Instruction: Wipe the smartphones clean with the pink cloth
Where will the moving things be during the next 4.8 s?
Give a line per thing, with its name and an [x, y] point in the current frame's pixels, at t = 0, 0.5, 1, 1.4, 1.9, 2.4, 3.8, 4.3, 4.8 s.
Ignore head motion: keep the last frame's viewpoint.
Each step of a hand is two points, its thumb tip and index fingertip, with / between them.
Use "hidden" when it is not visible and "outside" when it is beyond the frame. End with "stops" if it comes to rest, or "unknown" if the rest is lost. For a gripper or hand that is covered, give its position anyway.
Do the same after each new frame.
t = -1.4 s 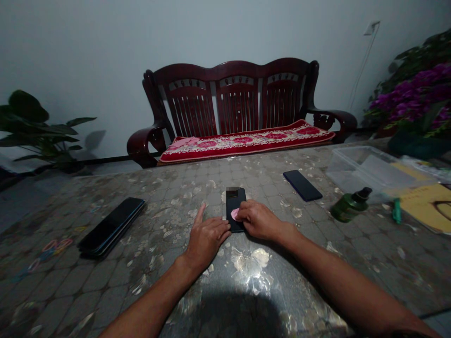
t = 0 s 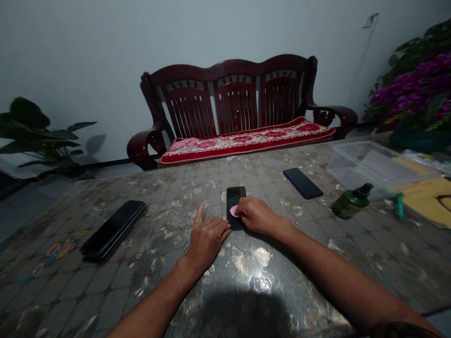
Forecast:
dark smartphone with glossy blue back: [237, 207] [237, 207] [237, 207] [237, 207] [237, 207] [237, 207] [231, 201] [224, 202] [223, 206]
pink cloth: [235, 211] [231, 188] [233, 200] [240, 214] [240, 219] [234, 228] [248, 206] [234, 182] [233, 180]
left hand: [229, 228]/[231, 229] [229, 228]/[231, 228] [229, 228]/[231, 228] [229, 227]/[232, 228] [228, 227]/[232, 228] [229, 228]/[232, 229] [225, 214]/[232, 202] [218, 213]/[223, 207] [219, 210]/[221, 210]
right hand: [241, 213]/[237, 218] [236, 193]/[232, 196] [239, 205]/[234, 208] [247, 219]/[240, 222] [249, 224]/[242, 227] [244, 231]/[237, 236] [245, 199]/[241, 195] [237, 189]/[228, 188] [235, 186]/[229, 185]

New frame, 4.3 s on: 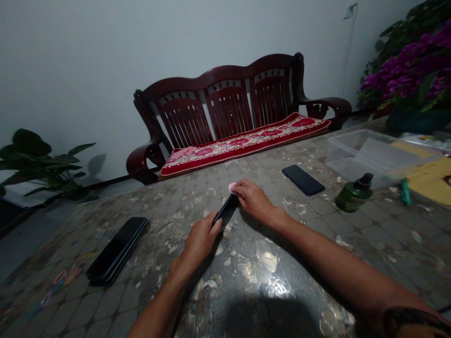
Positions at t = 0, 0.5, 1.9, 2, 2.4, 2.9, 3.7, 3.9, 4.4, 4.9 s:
dark smartphone with glossy blue back: [225, 208] [224, 213] [237, 215] stops
pink cloth: [233, 188] [232, 185] [238, 201] [238, 201] [235, 200] [238, 213] [233, 193] [232, 198] [232, 197] [234, 191]
left hand: [220, 220]/[225, 214] [221, 218]/[223, 217] [226, 241]/[231, 221] [227, 239]/[235, 223] [239, 239]/[241, 230] [240, 239]/[239, 238] [235, 238]/[242, 228] stops
right hand: [236, 194]/[228, 194] [235, 191]/[228, 191] [243, 206]/[237, 208] [243, 205]/[236, 207] [241, 203]/[233, 206] [247, 215]/[239, 220] [238, 196]/[233, 198] [239, 200]/[233, 205] [239, 199]/[234, 203] [240, 192]/[233, 193]

